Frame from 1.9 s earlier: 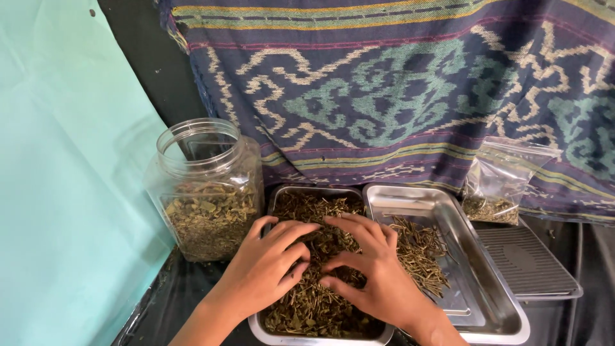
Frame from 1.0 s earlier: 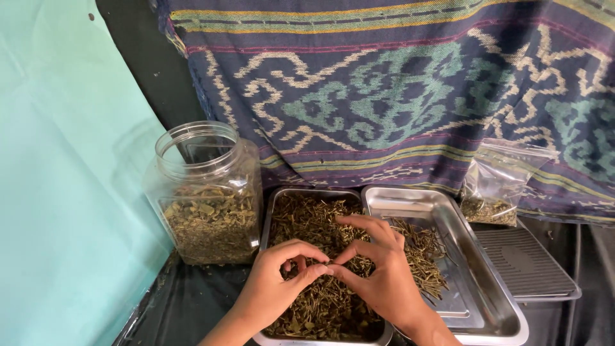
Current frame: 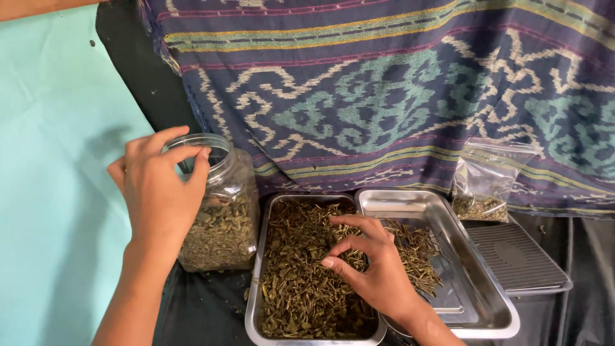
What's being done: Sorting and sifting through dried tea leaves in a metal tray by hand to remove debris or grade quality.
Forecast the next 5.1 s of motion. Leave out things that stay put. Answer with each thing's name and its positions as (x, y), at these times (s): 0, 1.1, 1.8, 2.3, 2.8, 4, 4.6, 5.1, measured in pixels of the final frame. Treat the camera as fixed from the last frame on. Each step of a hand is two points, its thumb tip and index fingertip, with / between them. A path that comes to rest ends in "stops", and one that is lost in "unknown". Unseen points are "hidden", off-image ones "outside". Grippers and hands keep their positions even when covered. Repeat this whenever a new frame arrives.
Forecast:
thin tea stem: hidden hidden hidden hidden hidden (323, 253) (322, 261) (379, 218)
left hand: (203, 152)/(206, 155) (323, 196)/(315, 228) (329, 262)/(340, 257) (308, 240)/(315, 232) (309, 255)/(311, 249) (315, 259)/(312, 259) (322, 266)/(315, 265) (303, 252)/(303, 250)
right hand: (324, 262)/(331, 261) (341, 239)/(342, 245) (343, 236)/(342, 240) (333, 253)/(332, 240) (329, 262)/(330, 258) (331, 252)/(326, 250) (322, 264)/(326, 266) (381, 224)/(383, 224)

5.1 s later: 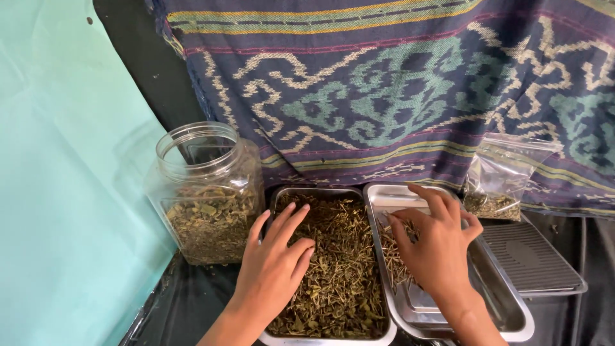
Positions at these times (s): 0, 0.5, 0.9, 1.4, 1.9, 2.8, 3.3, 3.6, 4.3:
tea leaf with pale stalk: hidden hidden hidden (325, 253) (323, 253) (332, 254) (273, 173) (212, 137) hidden
left hand: (311, 250)/(311, 248) (321, 258)/(321, 259) (311, 250)/(315, 244) (317, 257)/(315, 255) (316, 254)/(314, 252) (326, 259)/(330, 248) (269, 180)/(266, 172) (206, 146)/(212, 147) (318, 246)/(312, 240)
right hand: (392, 222)/(394, 223) (345, 251)/(332, 226) (336, 259)/(326, 249) (337, 259)/(326, 248) (337, 258)/(327, 247) (333, 259)/(328, 253) (338, 249)/(333, 245) (342, 244)/(337, 242) (342, 245)/(337, 241)

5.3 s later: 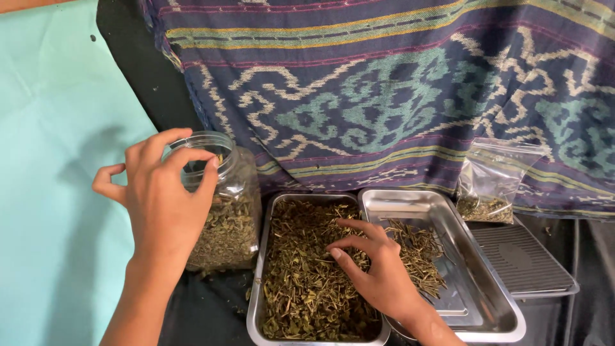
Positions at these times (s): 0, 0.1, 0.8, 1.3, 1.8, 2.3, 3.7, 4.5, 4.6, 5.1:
green tea sprig: (219, 159) (206, 280) stops
small green tea leaf: hidden hidden hidden (326, 257) (227, 148) hidden hidden hidden hidden hidden
left hand: (209, 161)/(212, 166) (211, 162)/(212, 171) (286, 210)/(284, 203) (327, 265)/(322, 253) (216, 148)/(217, 155) (236, 182)/(244, 182) (316, 264)/(313, 263) (309, 256)/(313, 250) (311, 258)/(315, 248) (318, 268)/(323, 251)
right hand: (335, 251)/(330, 249) (335, 252)/(330, 249) (313, 302)/(311, 286) (331, 258)/(330, 252) (340, 246)/(334, 244) (339, 253)/(333, 250) (332, 255)/(328, 251) (331, 266)/(342, 268) (327, 275)/(339, 269) (337, 268)/(339, 269)

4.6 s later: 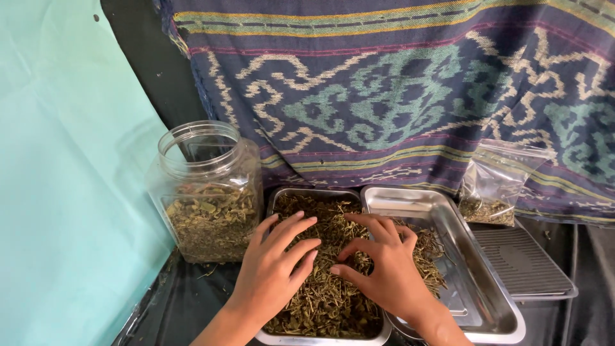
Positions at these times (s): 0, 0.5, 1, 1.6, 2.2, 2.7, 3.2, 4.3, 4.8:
thin tea stem: hidden hidden hidden hidden (326, 265) (340, 243) hidden hidden hidden
left hand: (315, 253)/(319, 243) (322, 263)/(327, 246) (331, 276)/(343, 239) (327, 271)/(327, 255) (318, 269)/(316, 265) (318, 261)/(319, 248) (322, 266)/(323, 258) (316, 259)/(313, 262) (315, 260)/(313, 263)
right hand: (330, 271)/(343, 265) (341, 264)/(342, 265) (339, 260)/(341, 260) (341, 260)/(338, 259) (328, 274)/(329, 261) (352, 247)/(348, 244) (360, 244)/(367, 241) (361, 241)/(367, 242) (365, 242)/(370, 242)

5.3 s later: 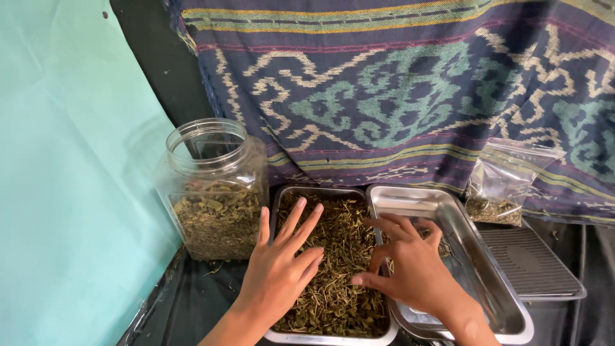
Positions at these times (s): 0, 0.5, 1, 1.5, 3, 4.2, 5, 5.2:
brown dried tea leaf: hidden hidden (345, 268) (273, 165) hidden hidden hidden hidden
left hand: (321, 257)/(317, 261) (327, 259)/(325, 260) (339, 271)/(338, 264) (267, 165)/(264, 167) (336, 264)/(324, 240) (338, 255)/(338, 242) (336, 256)/(336, 246) (341, 265)/(347, 244)
right hand: (351, 284)/(374, 283) (356, 268)/(363, 272) (347, 271)/(353, 276) (349, 256)/(352, 257) (352, 267)/(352, 248) (352, 252)/(345, 241) (352, 261)/(351, 261) (350, 258)/(350, 257)

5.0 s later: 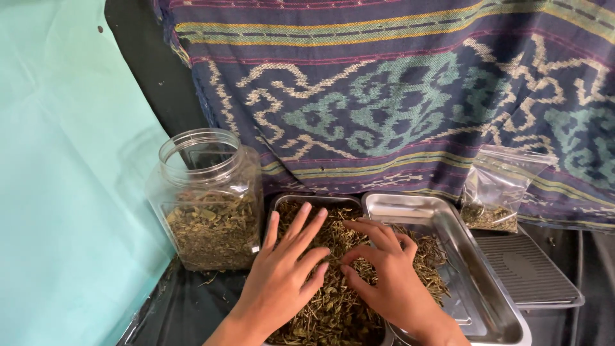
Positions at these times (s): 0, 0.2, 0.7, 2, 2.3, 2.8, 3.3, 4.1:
thin tea stem: hidden hidden hidden hidden hidden (332, 264) (338, 256) (379, 237)
left hand: (328, 265)/(329, 254) (334, 274)/(339, 253) (329, 262)/(329, 260) (324, 267)/(322, 261) (328, 270)/(326, 264) (330, 271)/(326, 266) (327, 269)/(322, 267) (325, 269)/(319, 276)
right hand: (345, 270)/(344, 270) (343, 266)/(343, 265) (342, 266)/(340, 263) (335, 280)/(336, 275) (337, 271)/(334, 261) (338, 268)/(339, 265) (348, 258)/(346, 257) (381, 244)/(384, 241)

